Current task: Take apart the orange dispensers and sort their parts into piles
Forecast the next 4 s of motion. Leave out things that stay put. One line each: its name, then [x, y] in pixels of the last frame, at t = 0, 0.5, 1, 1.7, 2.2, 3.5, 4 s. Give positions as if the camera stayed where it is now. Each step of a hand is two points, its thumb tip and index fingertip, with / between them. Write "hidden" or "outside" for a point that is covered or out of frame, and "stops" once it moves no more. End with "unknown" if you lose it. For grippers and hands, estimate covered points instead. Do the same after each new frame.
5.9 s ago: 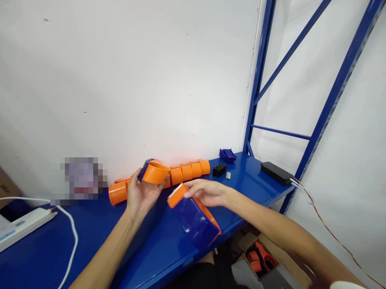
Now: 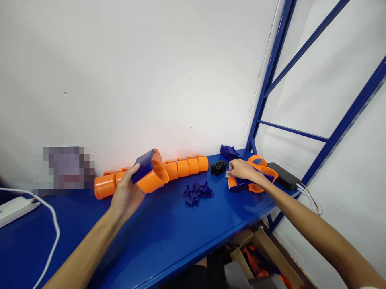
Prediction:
orange tape dispenser body: [152, 173] [152, 174] [152, 174] [154, 174] [153, 175] [154, 176] [160, 174]
curved blue plastic cover: [143, 165] [143, 165] [143, 165] [145, 166] [145, 166] [146, 166] [160, 172]
stack of silver metal blades: [224, 178] [219, 182] [216, 184] stops
right hand: [230, 174]/[231, 172] [227, 179]/[227, 175] [220, 187]/[217, 184] [215, 173]/[214, 172] [230, 175]/[231, 174] [222, 165]/[221, 163] [192, 160]/[191, 162]

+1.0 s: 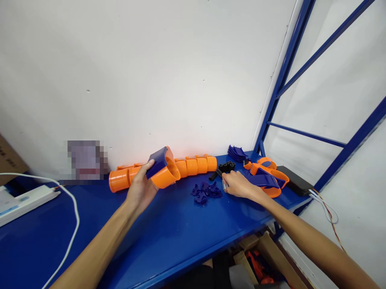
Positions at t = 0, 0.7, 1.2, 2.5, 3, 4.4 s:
orange tape dispenser body: [165, 170] [166, 171] [166, 172] [167, 172] [174, 171] [181, 200]
curved blue plastic cover: [157, 161] [159, 162] [158, 162] [160, 163] [174, 169] hidden
left hand: [156, 160]/[160, 157] [158, 161]/[162, 158] [158, 161]/[162, 157] [159, 162]/[161, 159] [178, 174]/[180, 170] [178, 168]/[179, 164]
right hand: [228, 187]/[226, 184] [224, 174]/[222, 172] [238, 176]/[239, 175] [230, 166]/[230, 164] [204, 159]/[202, 161] [185, 174]/[185, 178]

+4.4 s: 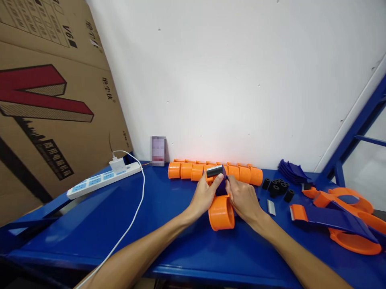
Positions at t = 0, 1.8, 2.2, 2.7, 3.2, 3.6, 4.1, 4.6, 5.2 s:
orange tape dispenser body: [221, 207] [208, 199] [209, 203] [212, 204] [215, 203] [216, 204] stops
curved blue plastic cover: hidden [295, 165] [307, 164] [290, 168] [286, 167] stops
small blue plastic clip: [224, 178] [210, 164] [211, 165] [214, 168] [218, 167] [219, 167] stops
left hand: [223, 173]/[223, 170] [204, 168]/[213, 172] [204, 169]/[213, 174] [208, 170]/[218, 182] [215, 168]/[217, 183] [215, 167]/[216, 187] stops
right hand: [227, 182]/[226, 185] [295, 161]/[297, 163] [307, 163]/[314, 165] [282, 171]/[292, 168] [278, 173]/[288, 170] [284, 179]/[289, 174] [281, 176]/[288, 171] [278, 176]/[289, 169] [281, 174]/[290, 170]

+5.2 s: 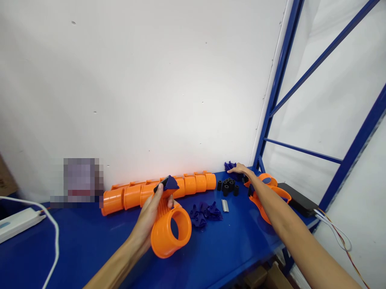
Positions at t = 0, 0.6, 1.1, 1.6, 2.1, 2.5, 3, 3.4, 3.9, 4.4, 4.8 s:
orange tape dispenser body: [170, 226] [170, 226] [171, 226] [169, 226] [177, 231] [175, 233] [184, 229] [161, 222] [167, 224] [169, 236] [174, 239]
small blue plastic clip: [172, 183] [171, 183] [173, 183] [170, 184] [177, 188] [178, 187] [181, 185] [205, 163] [207, 192] hidden hidden
small black roller: hidden [158, 187] [160, 186] [159, 186] [172, 188] [174, 187] [175, 185] [158, 184] [165, 185] [175, 190] [180, 196]
left hand: [165, 183]/[169, 204] [166, 184]/[169, 204] [165, 184]/[169, 204] [163, 182]/[169, 198] [173, 186]/[172, 201] [175, 185]/[171, 200] [176, 183]/[174, 195] [159, 180]/[160, 191] [162, 182]/[161, 203] [174, 187]/[170, 210] [180, 191]/[181, 204]
right hand: [228, 172]/[234, 168] [229, 171]/[235, 167] [225, 171]/[235, 164] [192, 169]/[192, 168] [177, 193]/[180, 192] [179, 189]/[182, 190] [181, 185]/[182, 186] [199, 168]/[199, 174] [209, 192]/[210, 193] [201, 197]/[199, 195] [182, 200]/[182, 196]

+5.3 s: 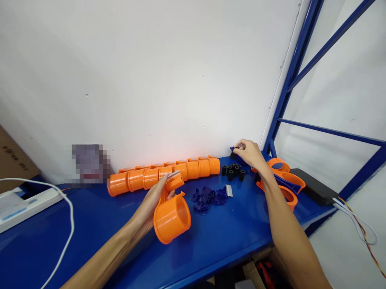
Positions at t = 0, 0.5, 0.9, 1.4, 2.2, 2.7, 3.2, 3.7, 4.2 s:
orange tape dispenser body: [172, 213] [171, 213] [171, 215] [171, 215] [172, 216] [172, 218] [168, 229] [164, 243] [153, 216]
small black roller: [235, 150] [237, 167] [233, 170] [244, 173] [235, 159] [222, 166] hidden hidden hidden
silver metal blade: [174, 174] [174, 173] [174, 174] [175, 173] [174, 174] [176, 175] [181, 179] [189, 191] [213, 190]
left hand: [171, 171]/[178, 173] [172, 172]/[178, 172] [171, 172]/[178, 172] [171, 172]/[179, 173] [171, 171]/[180, 173] [173, 173]/[182, 175] [180, 176]/[181, 191] [194, 194]/[191, 202] [173, 174]/[166, 189]
right hand: [234, 151]/[234, 151] [238, 171]/[238, 168] [237, 173]/[233, 170] [246, 178]/[248, 178] [236, 161]/[236, 160] [226, 169]/[221, 165] [205, 165]/[209, 171] [189, 198]/[200, 197] [215, 194]/[222, 191]

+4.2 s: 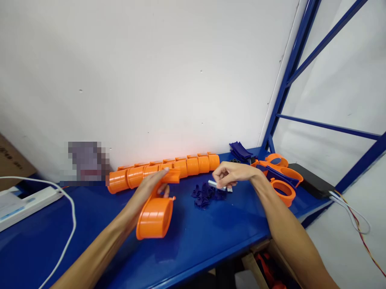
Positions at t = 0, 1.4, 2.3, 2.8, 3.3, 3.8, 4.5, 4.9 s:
orange tape dispenser body: [156, 212] [154, 208] [128, 180] [119, 176] [152, 186] [172, 158] [115, 158] [119, 160]
silver metal blade: [215, 185] [227, 184] [176, 201] stops
stack of silver metal blades: [230, 189] [228, 185] [176, 202] stops
left hand: [174, 170]/[168, 186] [164, 164]/[159, 180] [103, 148]/[115, 163] [90, 148]/[107, 153] [132, 155]/[149, 165] [169, 167]/[170, 172] [108, 156]/[109, 161] [108, 157]/[112, 161]
right hand: [216, 189]/[223, 186] [234, 191]/[232, 185] [182, 210]/[181, 202] [197, 162]/[195, 161] [161, 195]/[168, 196] [178, 166]/[180, 169] [193, 155]/[191, 158] [194, 155]/[193, 159]

